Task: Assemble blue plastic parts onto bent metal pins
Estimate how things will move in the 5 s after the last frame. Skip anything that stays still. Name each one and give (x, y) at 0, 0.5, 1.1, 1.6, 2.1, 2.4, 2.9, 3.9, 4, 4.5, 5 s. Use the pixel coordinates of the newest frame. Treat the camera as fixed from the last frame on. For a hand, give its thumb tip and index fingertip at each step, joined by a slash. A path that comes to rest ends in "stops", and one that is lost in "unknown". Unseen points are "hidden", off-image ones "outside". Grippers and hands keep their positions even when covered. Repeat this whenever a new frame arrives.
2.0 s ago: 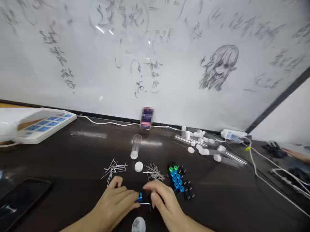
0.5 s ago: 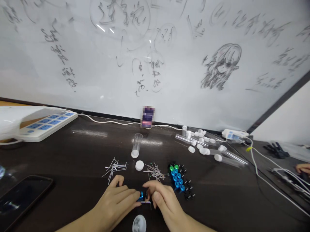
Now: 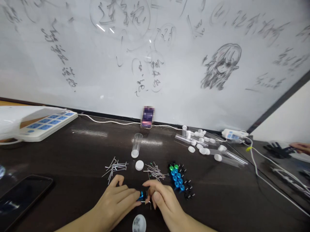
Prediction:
right hand: (154, 192)/(143, 188) (154, 193)/(142, 192) (156, 190)/(144, 188) (155, 190)/(144, 190) (155, 190)/(144, 194) (155, 190)/(147, 201) (159, 196)/(145, 204) (157, 194)/(142, 190) (157, 192)/(142, 189) (156, 192)/(147, 205) (156, 197)/(141, 190)

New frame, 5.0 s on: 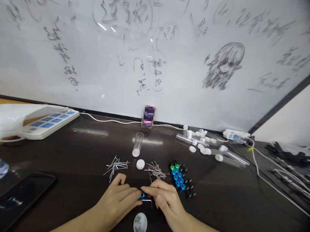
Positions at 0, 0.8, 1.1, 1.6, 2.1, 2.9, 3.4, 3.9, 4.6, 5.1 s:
right hand: (158, 196)/(142, 188) (156, 202)/(144, 201) (146, 202)/(144, 193) (146, 200)/(144, 195) (146, 197)/(145, 197) (145, 202)/(143, 193) (146, 198)/(142, 194) (146, 199)/(142, 194) (145, 200)/(143, 195) (145, 201)/(143, 194)

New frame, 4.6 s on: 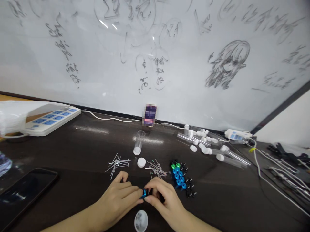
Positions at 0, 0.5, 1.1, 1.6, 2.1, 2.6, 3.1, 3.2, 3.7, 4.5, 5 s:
right hand: (146, 198)/(144, 193) (146, 198)/(145, 192) (146, 194)/(145, 196) (146, 195)/(146, 198) (146, 194)/(147, 200) (145, 198)/(143, 192) (146, 197)/(144, 190) (146, 197)/(144, 193) stops

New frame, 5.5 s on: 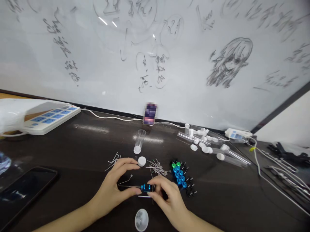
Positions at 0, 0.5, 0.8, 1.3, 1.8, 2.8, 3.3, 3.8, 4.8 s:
left hand: (140, 188)/(140, 169) (144, 192)/(144, 196) (147, 188)/(147, 189) stops
right hand: (150, 192)/(148, 187) (152, 189)/(151, 185) (149, 191)/(146, 188) (149, 189)/(147, 190) (149, 192)/(147, 190) (147, 192)/(147, 192) (148, 190)/(149, 195) (145, 194)/(148, 192) (148, 190)/(147, 192)

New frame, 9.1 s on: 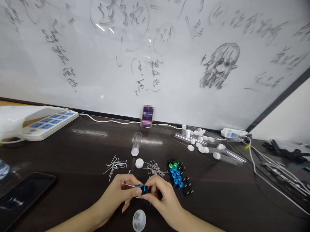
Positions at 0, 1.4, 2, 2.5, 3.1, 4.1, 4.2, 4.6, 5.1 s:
right hand: (143, 195)/(145, 190) (143, 195)/(144, 189) (143, 196)/(144, 191) (146, 189)/(146, 199) (143, 194)/(145, 190) (144, 191)/(144, 190) (144, 192)/(145, 189) (145, 191)/(146, 192) (144, 193)/(145, 195)

